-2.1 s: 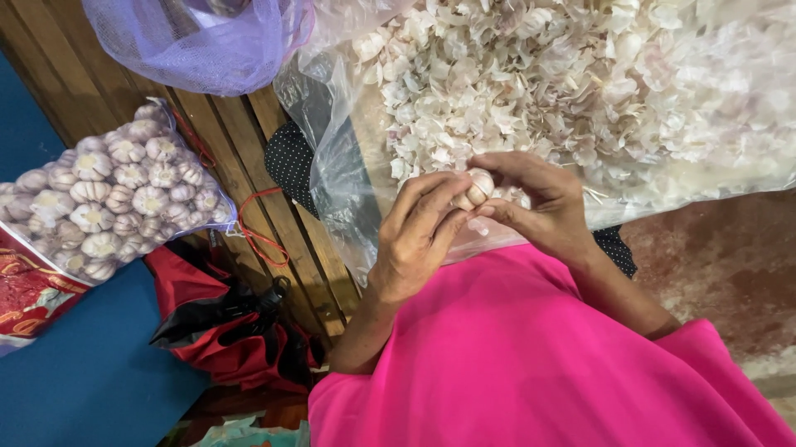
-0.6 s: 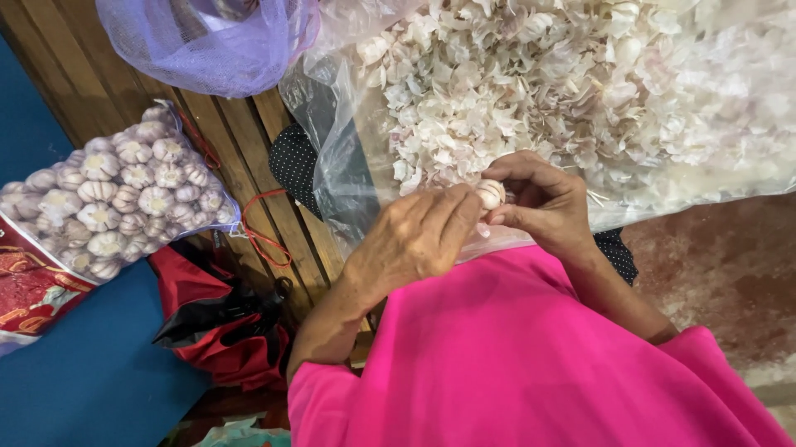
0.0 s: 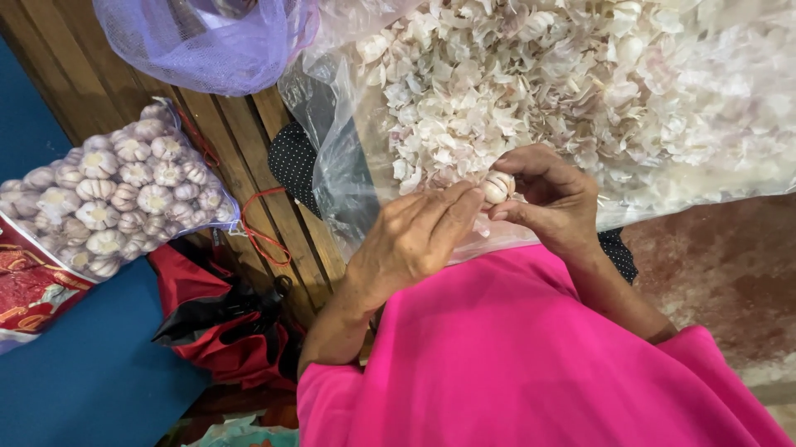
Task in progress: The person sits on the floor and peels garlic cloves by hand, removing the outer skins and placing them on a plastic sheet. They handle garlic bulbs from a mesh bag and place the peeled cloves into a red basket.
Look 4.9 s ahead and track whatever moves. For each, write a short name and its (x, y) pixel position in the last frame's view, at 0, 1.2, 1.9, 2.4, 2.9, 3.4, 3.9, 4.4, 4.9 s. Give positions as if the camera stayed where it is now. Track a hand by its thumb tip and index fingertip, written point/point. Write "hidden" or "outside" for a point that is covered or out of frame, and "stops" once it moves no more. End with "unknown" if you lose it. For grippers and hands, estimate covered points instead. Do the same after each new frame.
garlic bulb: (496, 187) (500, 197) (501, 195) (514, 155) (505, 158) (496, 164) (501, 157) (509, 155) (510, 159)
left hand: (472, 205)/(480, 196) (460, 185)/(459, 178) (482, 183)/(481, 182) (448, 162)/(453, 154) (497, 166)/(499, 140) (479, 164)/(477, 149) (492, 173)/(485, 162) (498, 180)/(502, 165) (495, 162)/(492, 156)
right hand: (495, 212)/(505, 164) (504, 218)/(504, 167) (517, 202)/(515, 167) (542, 144)/(493, 132) (543, 152)/(489, 129) (515, 177)/(486, 138) (523, 165)/(492, 133) (533, 164)/(506, 136) (524, 168)/(510, 137)

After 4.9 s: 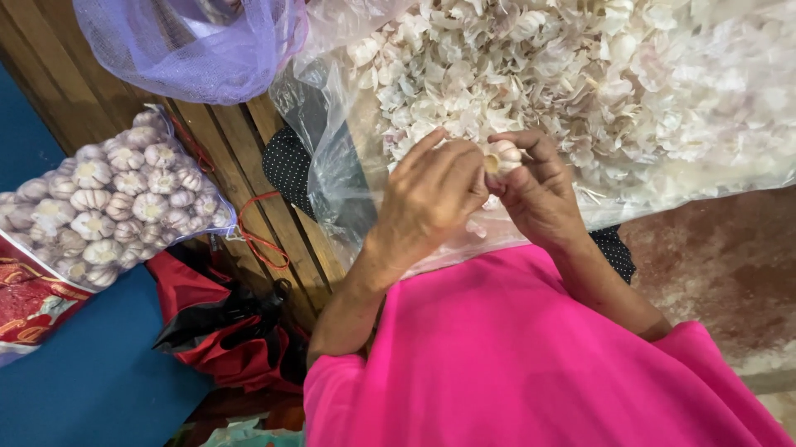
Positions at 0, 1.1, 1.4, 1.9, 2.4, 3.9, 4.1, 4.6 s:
garlic bulb: (501, 160) (494, 176) (498, 182) (492, 171) (483, 178) (490, 182) stops
left hand: (485, 166)/(483, 159) (487, 185)/(489, 165) (507, 210)/(512, 167) (488, 195)/(488, 150) (476, 190)/(471, 165) (472, 189)/(474, 193) (469, 183)/(473, 179) (467, 190)/(478, 183)
right hand: (516, 168)/(501, 138) (516, 164)/(487, 153) (527, 145)/(484, 154) (522, 156)/(484, 174) (504, 169)/(474, 185) (499, 180)/(491, 184) (508, 167)/(489, 184) (510, 178)/(486, 174)

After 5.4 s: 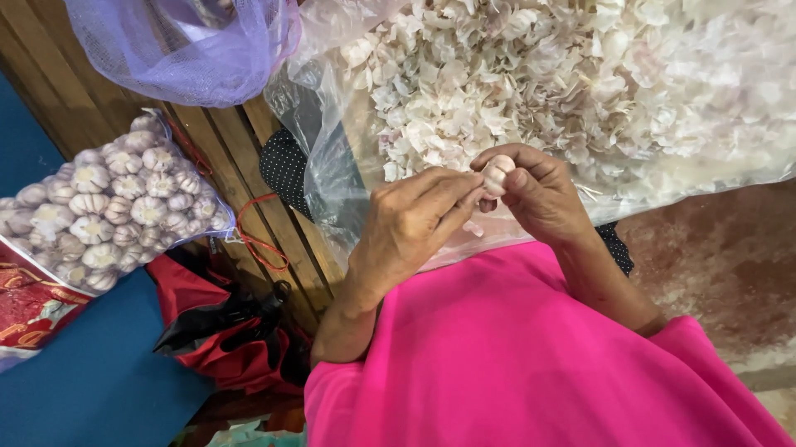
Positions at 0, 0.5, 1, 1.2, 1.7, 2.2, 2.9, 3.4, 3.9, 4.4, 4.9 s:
garlic bulb: (498, 175) (504, 188) (506, 189) (505, 190) (513, 185) (498, 176) (490, 182) stops
left hand: (481, 192)/(486, 185) (448, 167)/(450, 169) (480, 194)/(484, 180) (487, 198)/(487, 187) (467, 178)/(473, 168) (501, 198)/(500, 151) (480, 204)/(480, 177) (464, 182)/(476, 174) (477, 203)/(480, 187) (457, 179)/(460, 167) (467, 192)/(466, 186)
right hand: (512, 171)/(478, 161) (526, 190)/(486, 168) (518, 215)/(513, 159) (512, 211)/(514, 162) (530, 206)/(523, 152) (526, 173)/(497, 160) (496, 198)/(488, 163) (498, 182)/(481, 168) (496, 177)/(489, 181) (499, 186)/(487, 180) (491, 190)/(489, 179)

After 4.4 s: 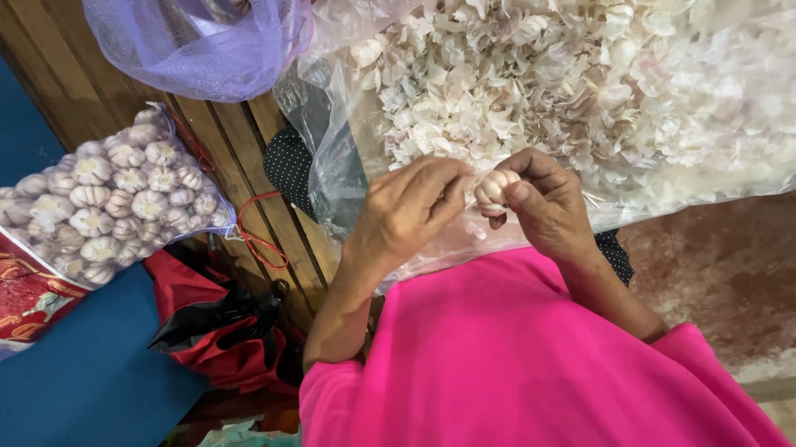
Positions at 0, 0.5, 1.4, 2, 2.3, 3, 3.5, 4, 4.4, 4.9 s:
garlic bulb: (495, 191) (497, 186) (485, 184) (466, 193) (464, 196) (462, 203) (470, 204) (469, 206) (473, 199) (470, 197)
left hand: (468, 180)/(471, 168) (476, 194)/(476, 187) (481, 190)/(478, 155) (487, 221)/(473, 165) (486, 224)/(473, 171) (479, 227)/(473, 181) (478, 237)/(471, 180) (484, 238)/(477, 191) (486, 226)/(476, 172) (474, 214)/(471, 176)
right hand: (508, 188)/(495, 182) (499, 193)/(497, 182) (517, 160)/(492, 163) (477, 206)/(483, 176) (488, 204)/(486, 195) (483, 205)/(494, 205) (500, 205)/(491, 184) (491, 215)/(486, 197) (506, 189)/(497, 175) (473, 214)/(473, 178)

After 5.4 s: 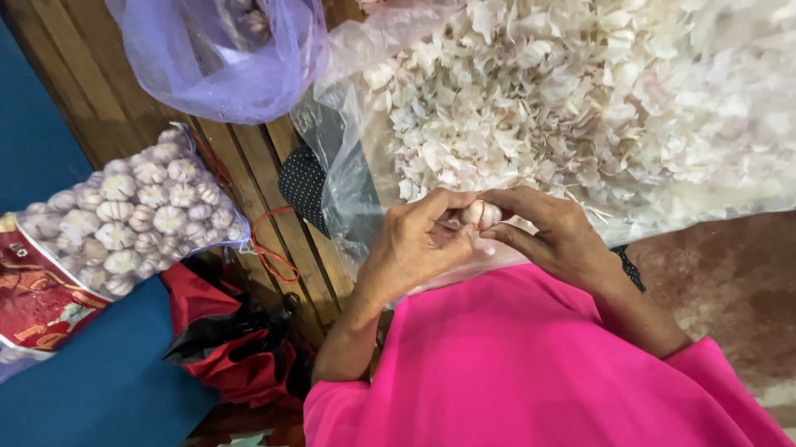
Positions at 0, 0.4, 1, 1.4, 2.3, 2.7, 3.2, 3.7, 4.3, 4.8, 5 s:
garlic bulb: (481, 215) (479, 217) (478, 231) (462, 225) (455, 187) (477, 181) (485, 202) (483, 185) (434, 165) (216, 27) (363, 99)
left hand: (472, 231)/(473, 202) (466, 233)/(469, 205) (464, 248)/(462, 219) (445, 220)/(449, 219) (453, 203)/(445, 167) (481, 197)/(471, 157) (479, 205)/(483, 172) (472, 184)/(481, 150) (411, 161)/(426, 138) (180, 32)/(223, 35) (324, 101)/(344, 80)
right hand: (484, 233)/(480, 199) (485, 235)/(479, 203) (480, 248)/(475, 217) (466, 244)/(462, 214) (475, 180)/(470, 170) (491, 192)/(493, 170) (501, 200)/(493, 200) (500, 201)/(498, 174) (531, 161)/(519, 169) (551, 168)/(542, 173) (502, 156)/(502, 135)

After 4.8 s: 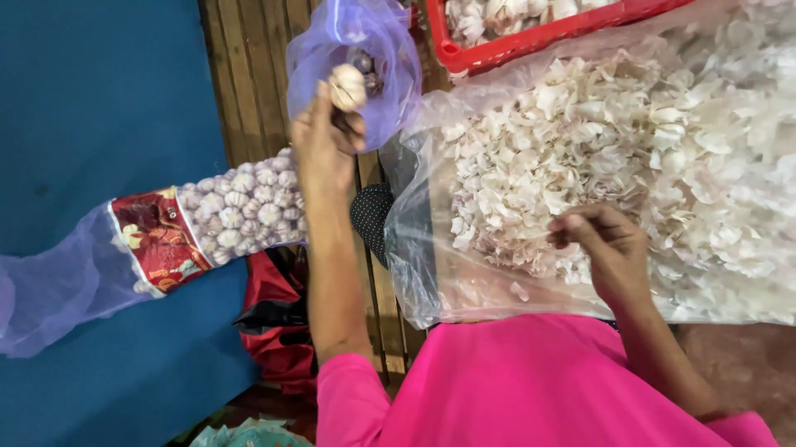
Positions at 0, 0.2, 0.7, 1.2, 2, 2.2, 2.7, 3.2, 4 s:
garlic bulb: (346, 87) (429, 144) (503, 208) (499, 212) (502, 222) (502, 224) (494, 222) (497, 224) (486, 223)
left hand: (325, 88)/(349, 92) (401, 141)/(418, 129) (494, 218)/(499, 182) (489, 220)/(494, 193) (507, 242)/(495, 206) (505, 243)/(493, 206) (480, 231)/(496, 203) (487, 234)/(500, 202) (467, 225)/(491, 206)
right hand: (569, 220)/(562, 223) (525, 200)/(528, 186) (525, 224)/(528, 203) (523, 225)/(525, 208) (527, 225)/(529, 220) (527, 225)/(530, 228) (533, 220)/(533, 206) (523, 233)/(523, 222) (533, 204)/(531, 206)

